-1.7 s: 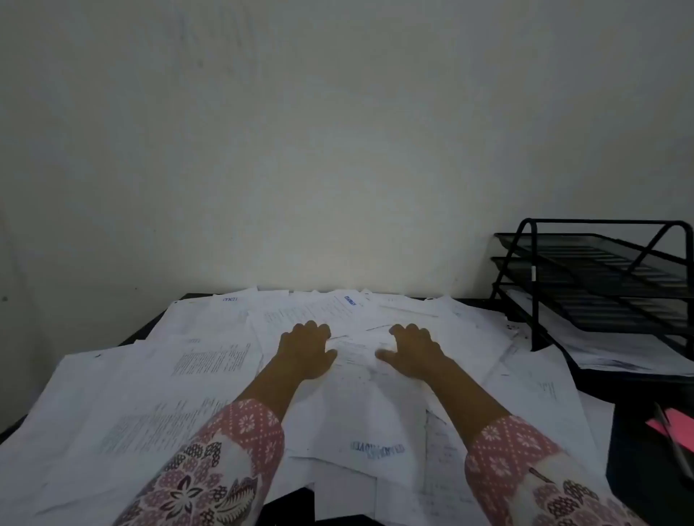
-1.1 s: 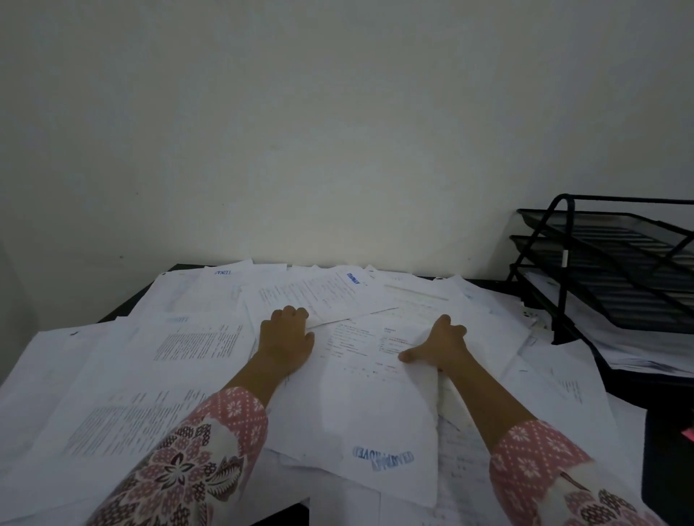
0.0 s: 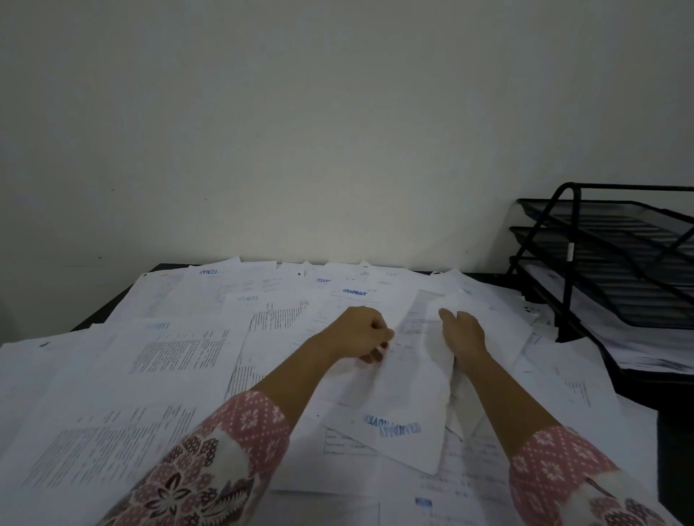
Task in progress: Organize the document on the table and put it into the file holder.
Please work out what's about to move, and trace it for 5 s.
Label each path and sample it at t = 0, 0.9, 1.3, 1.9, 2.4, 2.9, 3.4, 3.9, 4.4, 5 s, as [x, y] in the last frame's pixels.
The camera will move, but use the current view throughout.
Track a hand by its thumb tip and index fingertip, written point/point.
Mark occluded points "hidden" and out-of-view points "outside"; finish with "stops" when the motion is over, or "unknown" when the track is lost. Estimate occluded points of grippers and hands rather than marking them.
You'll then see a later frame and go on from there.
paper stack with APPROVED stamp at top: [393, 363] [385, 352] [373, 333] [331, 345] [337, 333] [355, 338] [370, 337] [387, 339] [390, 248] [403, 271]
left hand: [391, 329]/[385, 340] [341, 319]/[319, 311] [327, 309]/[311, 305] [293, 326]/[280, 310] [289, 321]/[278, 301] [307, 324]/[300, 305] [316, 323]/[310, 304] [346, 323]/[338, 306] [337, 247]/[326, 240] [346, 244]/[337, 234]
right hand: [444, 309]/[453, 314] [424, 328]/[435, 320] [426, 328]/[422, 322] [424, 344]/[456, 339] [497, 350]/[507, 348] [491, 339]/[482, 316] [478, 331]/[494, 319] [421, 328]/[444, 314] [447, 242]/[452, 225] [468, 242]/[463, 245]

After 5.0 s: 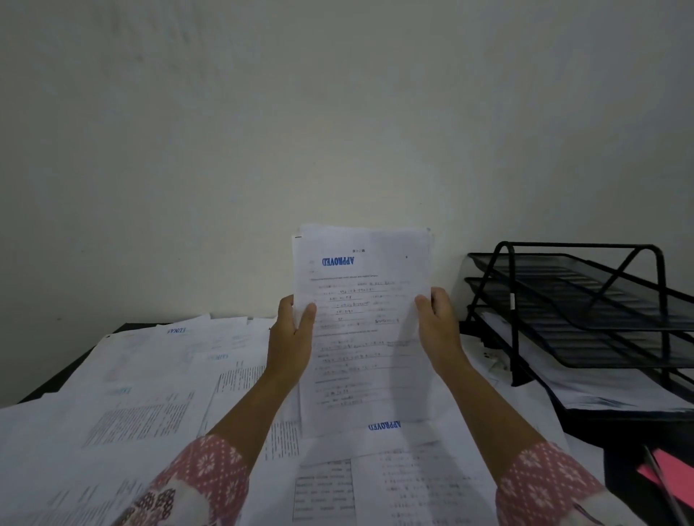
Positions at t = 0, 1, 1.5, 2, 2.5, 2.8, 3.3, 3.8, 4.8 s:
paper stack with APPROVED stamp at top: [363, 325] [488, 328] [597, 332] [642, 318] [614, 305] [621, 309] [596, 293] [583, 293] [588, 302]
left hand: [310, 302]/[303, 292] [441, 302]/[428, 289] [510, 332]/[509, 315] [559, 331]/[579, 329] [567, 314]/[546, 299] [578, 305]/[559, 311] [571, 319]/[547, 291] [570, 324]/[546, 291] [325, 404]/[307, 382]
right hand: [420, 296]/[416, 300] [561, 299]/[558, 300] [666, 339]/[670, 341] outside outside [683, 337]/[684, 331] [675, 286]/[662, 308] [650, 306]/[659, 312] [392, 400]/[422, 395]

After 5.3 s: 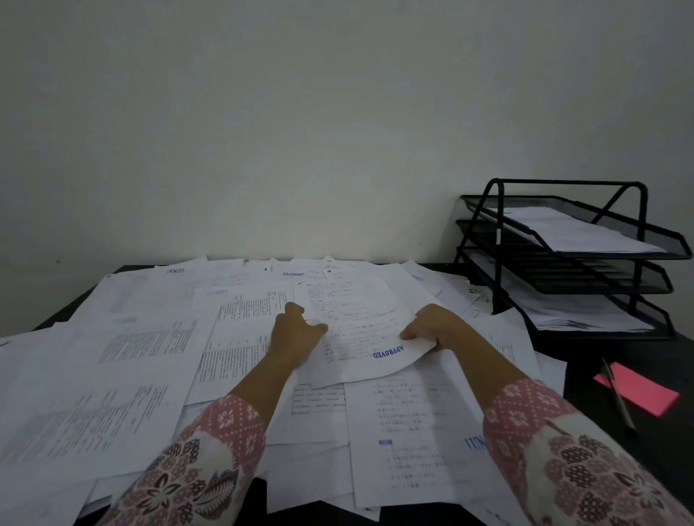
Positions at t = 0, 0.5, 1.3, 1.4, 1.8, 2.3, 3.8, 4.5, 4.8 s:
paper stack with APPROVED stamp at bottom: [358, 331] [409, 376] [398, 339] [393, 338] [351, 330] [333, 324] [337, 317] [295, 334] [292, 314]
left hand: [326, 322]/[300, 308] [362, 346]/[340, 319] [349, 314]/[340, 319] [347, 319]/[344, 318] [301, 315]/[292, 306] [216, 339]/[194, 331] [206, 341]/[154, 327] [258, 314]/[245, 313] [255, 297]/[244, 283]
right hand: [399, 337]/[411, 329] [431, 341]/[460, 337] [438, 307]/[437, 302] [431, 303]/[431, 299] [388, 315]/[388, 311] [374, 315]/[374, 310] [375, 314]/[374, 313] [335, 324]/[343, 319] [333, 310]/[349, 306]

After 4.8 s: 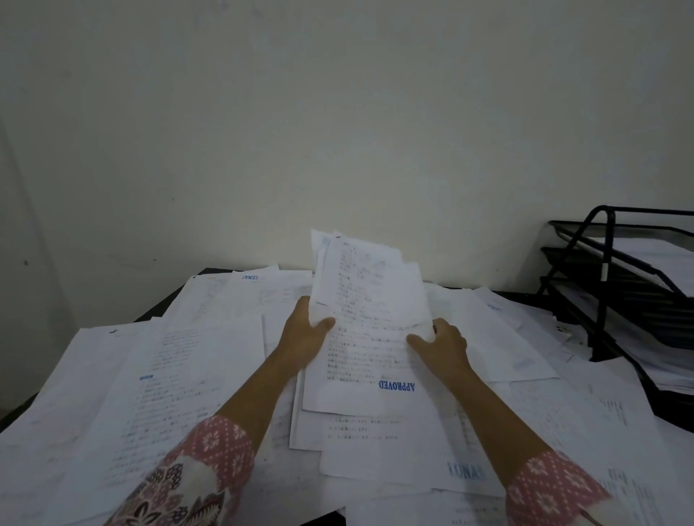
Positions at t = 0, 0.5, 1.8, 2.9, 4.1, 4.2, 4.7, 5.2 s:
paper stack with APPROVED stamp at bottom: [367, 334] [401, 253] [538, 384] outside outside outside outside outside
left hand: [332, 313]/[322, 297] [356, 241]/[341, 229] [504, 320]/[490, 305] [665, 365]/[653, 349] [585, 399]/[565, 395] [585, 400]/[566, 394] [584, 399]/[567, 395] [579, 393]/[571, 375]
right hand: [408, 334]/[424, 331] [458, 248]/[461, 246] [638, 341]/[620, 339] outside outside outside outside outside

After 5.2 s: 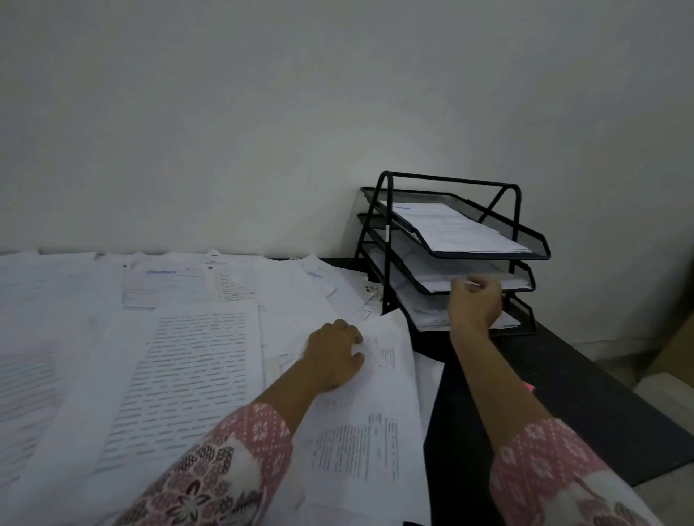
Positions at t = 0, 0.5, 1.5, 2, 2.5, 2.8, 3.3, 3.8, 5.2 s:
paper stack with LUNAS stamp: [179, 390] [179, 390] [192, 353] [152, 341] [200, 345] [221, 349] [234, 352] [225, 308] [159, 341]
left hand: [362, 348]/[361, 331] [213, 330]/[219, 317] [141, 336]/[125, 326] [86, 333]/[85, 322] [140, 324]/[137, 315] [167, 333]/[168, 322] [123, 334]/[123, 325] [156, 309]/[153, 318] outside
right hand: [460, 283]/[468, 276] [287, 328]/[291, 332] [276, 311]/[274, 311] [308, 323]/[326, 324] [300, 340]/[296, 334] [271, 330]/[286, 340] [284, 337]/[293, 339] [284, 323]/[288, 313] [226, 332]/[234, 317]

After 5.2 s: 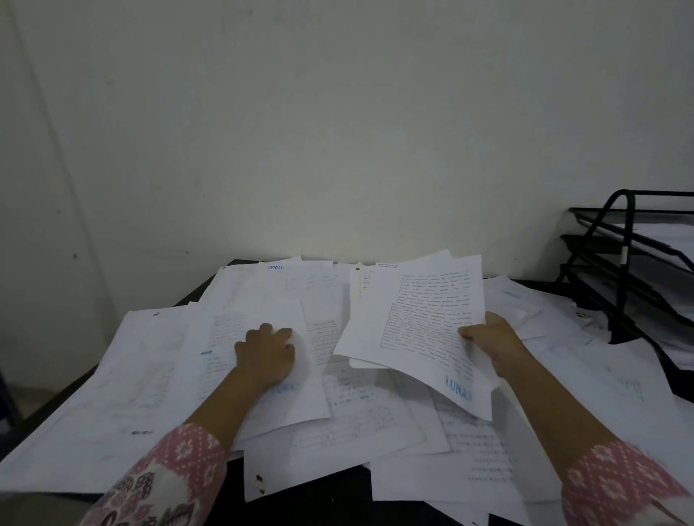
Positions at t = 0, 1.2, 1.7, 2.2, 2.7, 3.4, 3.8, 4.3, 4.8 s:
paper stack with LUNAS stamp: [423, 329] [323, 382] [346, 372] [402, 256] [412, 274] [419, 318] [415, 321] [411, 319] [402, 335]
left hand: [287, 337]/[285, 322] [255, 337]/[233, 322] [288, 334]/[268, 319] [344, 262]/[334, 250] [363, 265]/[352, 256] [326, 332]/[290, 323] [307, 324]/[273, 314] [306, 331]/[298, 334] [344, 329]/[332, 337]
right hand: [461, 332]/[462, 321] [356, 358]/[367, 345] [376, 350]/[389, 342] [441, 258]/[448, 245] [459, 273]/[461, 265] [467, 316]/[464, 310] [461, 318]/[460, 313] [458, 318]/[455, 313] [449, 336]/[446, 331]

